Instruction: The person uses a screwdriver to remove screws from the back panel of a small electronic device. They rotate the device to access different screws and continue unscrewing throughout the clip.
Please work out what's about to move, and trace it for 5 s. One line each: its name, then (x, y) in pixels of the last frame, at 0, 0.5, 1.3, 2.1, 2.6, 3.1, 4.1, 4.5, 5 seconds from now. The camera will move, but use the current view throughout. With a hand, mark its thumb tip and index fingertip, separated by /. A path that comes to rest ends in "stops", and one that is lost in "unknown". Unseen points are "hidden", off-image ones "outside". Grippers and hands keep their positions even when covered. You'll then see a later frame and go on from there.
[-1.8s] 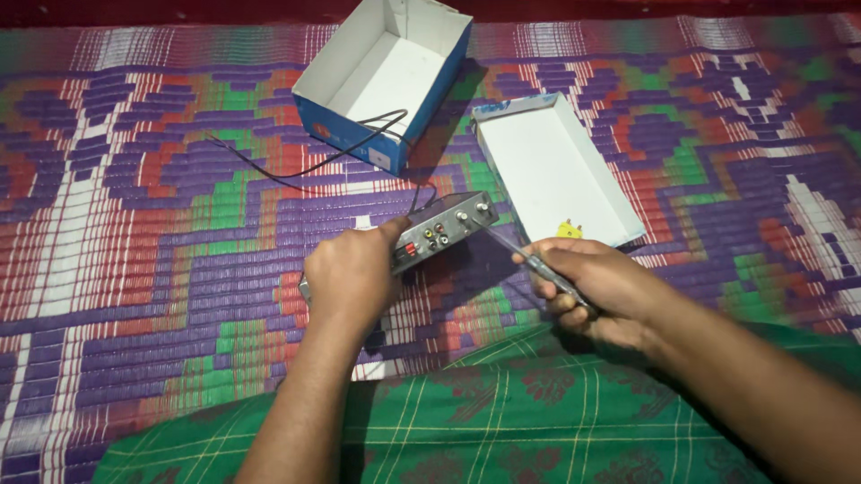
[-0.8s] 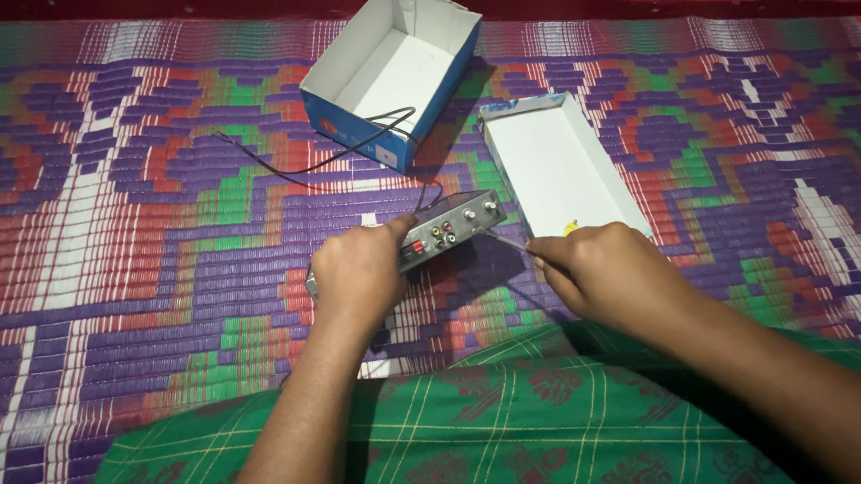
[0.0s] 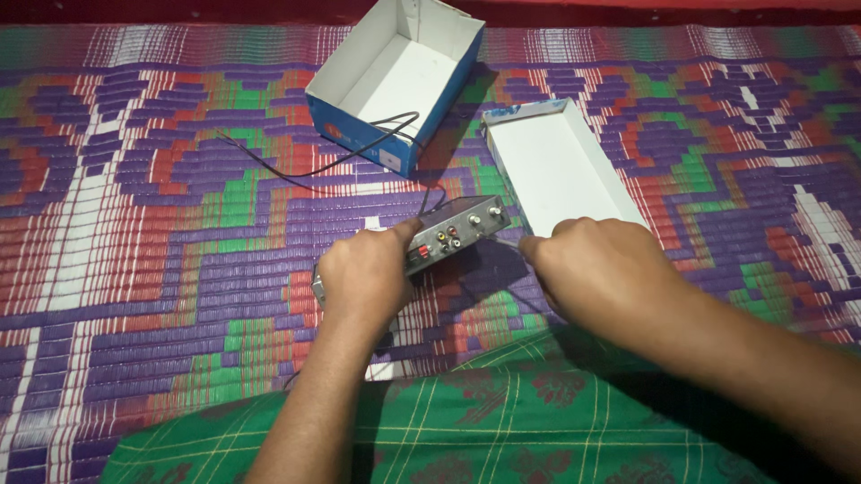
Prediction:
silver set-top box: (416, 247) (415, 246) (417, 245) (400, 244) stops
dark-handled screwdriver: (538, 254) (532, 254) (530, 259) (578, 183) (561, 162) (555, 168) (521, 166) stops
left hand: (393, 270)/(416, 225) (392, 274)/(416, 224) (394, 267)/(419, 221) (411, 272)/(396, 235) (433, 274)/(426, 214) (422, 245)/(455, 216) (431, 256)/(448, 218) stops
right hand: (554, 268)/(541, 253) (551, 275)/(539, 259) (519, 249)/(524, 276) (577, 192)/(587, 157) (562, 152)/(611, 92) (549, 161)/(599, 103) (494, 171)/(547, 95) (492, 170)/(545, 93) (488, 170)/(542, 86)

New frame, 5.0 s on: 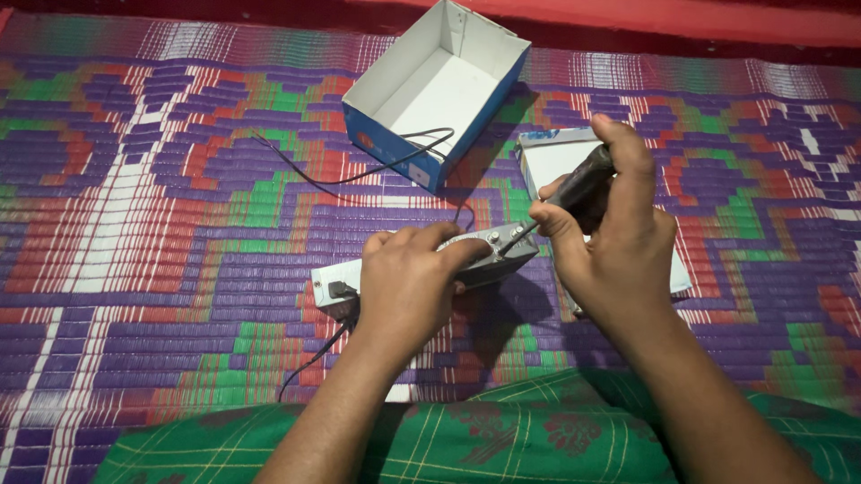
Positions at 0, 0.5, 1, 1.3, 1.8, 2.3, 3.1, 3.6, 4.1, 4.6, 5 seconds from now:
dark-handled screwdriver: (561, 199) (559, 199) (552, 205) (538, 213) (536, 219) (544, 218) (545, 223) (551, 221) (551, 219) (535, 223) (532, 225)
left hand: (460, 286)/(484, 246) (460, 286)/(484, 247) (481, 295)/(484, 251) (479, 286)/(483, 252) stops
right hand: (531, 203)/(598, 123) (527, 205)/(597, 124) (517, 208)/(578, 131) (499, 224)/(547, 154) (561, 230)/(542, 178) (535, 227)/(556, 192) (542, 211)/(551, 167) (555, 197)/(568, 165) (570, 201)/(597, 179) (528, 241)/(565, 203) (527, 223)/(543, 213)

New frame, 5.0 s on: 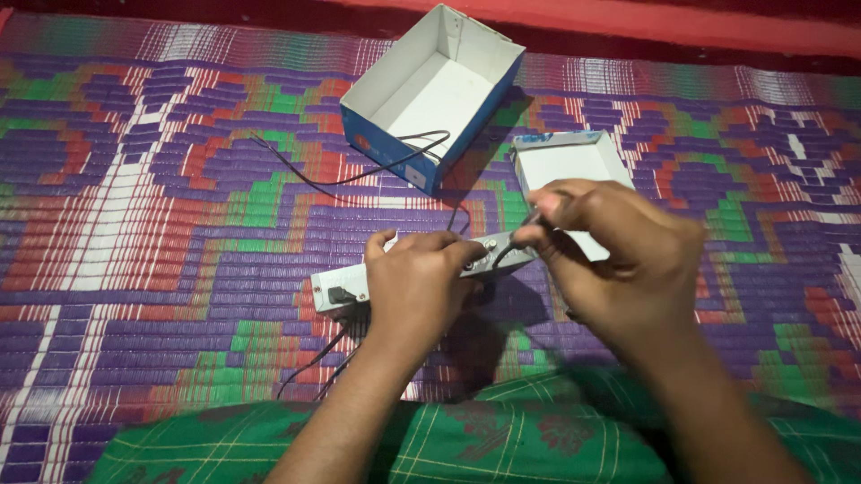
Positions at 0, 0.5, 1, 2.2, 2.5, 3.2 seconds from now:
dark-handled screwdriver: (530, 226) (537, 229) (542, 233) (541, 233) (550, 222) hidden
right hand: (526, 224)/(541, 214) (553, 231)/(569, 222) (553, 224)/(577, 220) (551, 236)/(561, 206) (606, 233)/(561, 217) (570, 210)/(544, 194)

